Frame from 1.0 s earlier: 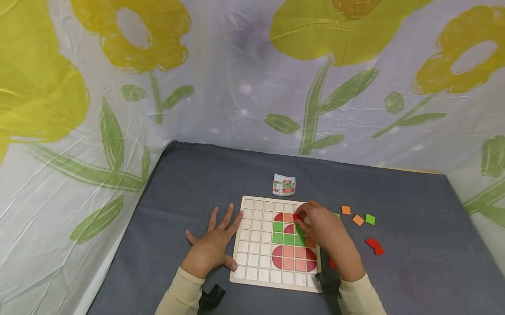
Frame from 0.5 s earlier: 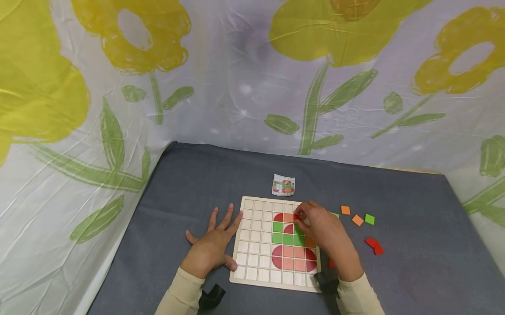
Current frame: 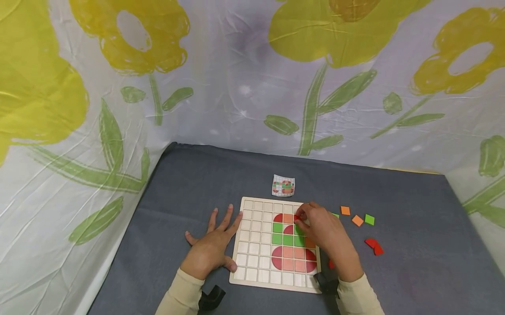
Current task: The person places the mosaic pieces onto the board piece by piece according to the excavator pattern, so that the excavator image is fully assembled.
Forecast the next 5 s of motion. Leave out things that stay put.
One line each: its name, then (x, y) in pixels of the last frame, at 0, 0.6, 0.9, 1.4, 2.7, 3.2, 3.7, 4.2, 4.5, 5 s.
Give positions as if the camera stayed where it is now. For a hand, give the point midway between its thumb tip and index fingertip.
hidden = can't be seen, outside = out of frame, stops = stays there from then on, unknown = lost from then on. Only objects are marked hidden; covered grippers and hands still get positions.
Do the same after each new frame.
orange square tile: (357, 220) (357, 220) (357, 220) (356, 220) (343, 216) (322, 207) (289, 213) (271, 222) (268, 225) (268, 225)
right hand: (291, 220) (312, 211) (336, 214) (345, 220) (333, 215) (311, 209) (280, 213) (261, 222) stops

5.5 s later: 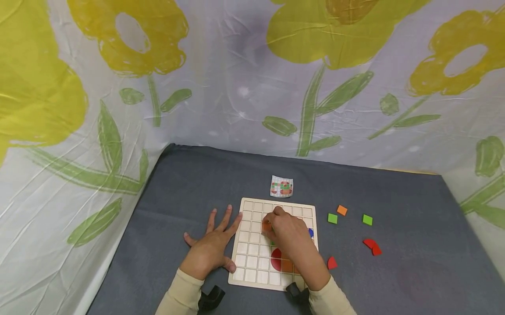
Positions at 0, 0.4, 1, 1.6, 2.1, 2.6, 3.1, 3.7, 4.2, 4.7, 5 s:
green square tile: (332, 219) (332, 219) (332, 219) (332, 219) (332, 218) (330, 218) (304, 212) (260, 219) (256, 223) stops
right hand: (259, 226) (263, 224) (300, 210) (321, 217) (321, 218) (319, 216) (294, 212) (253, 220) (248, 222) stops

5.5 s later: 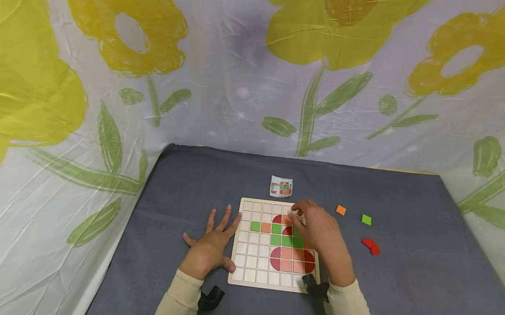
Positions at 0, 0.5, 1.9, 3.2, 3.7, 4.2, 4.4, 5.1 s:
red quarter-circle tile: (367, 242) hidden (359, 236) (249, 219) (246, 225) stops
right hand: (284, 214) (335, 222) (350, 236) (244, 221) (240, 223) (239, 223) (239, 225) (249, 215)

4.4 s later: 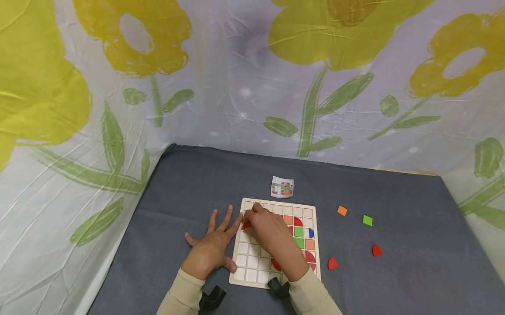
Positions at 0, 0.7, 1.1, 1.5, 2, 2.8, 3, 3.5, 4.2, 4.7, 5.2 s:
green square tile: (368, 220) (368, 220) (368, 220) (368, 220) (368, 219) (359, 220) (338, 215) (259, 227) (244, 234) stops
right hand: (240, 225) (250, 216) (308, 203) (351, 210) (358, 218) (345, 215) (325, 211) (249, 226) (233, 235) stops

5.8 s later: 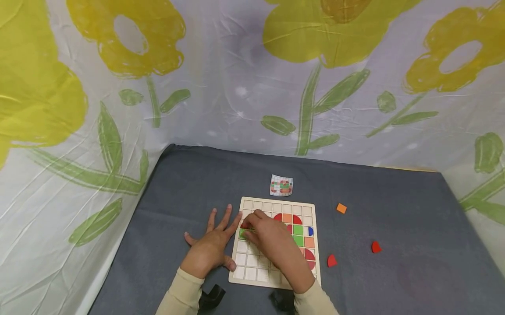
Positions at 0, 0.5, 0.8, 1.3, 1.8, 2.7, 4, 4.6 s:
orange square tile: (342, 208) (342, 208) (342, 208) (338, 210) (332, 213) (241, 245) stops
right hand: (239, 229) (301, 202) (328, 203) (328, 209) (325, 211) (237, 244) (236, 246) (286, 232)

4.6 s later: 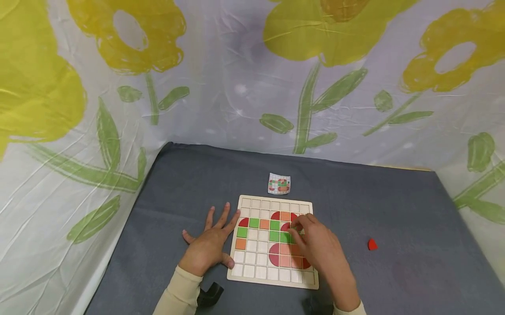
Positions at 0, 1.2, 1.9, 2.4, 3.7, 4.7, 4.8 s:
red quarter-circle tile: hidden (326, 257) (293, 245) (242, 254) stops
right hand: (284, 230) (318, 257) (285, 246) (238, 254) (260, 243) (363, 237) (363, 237)

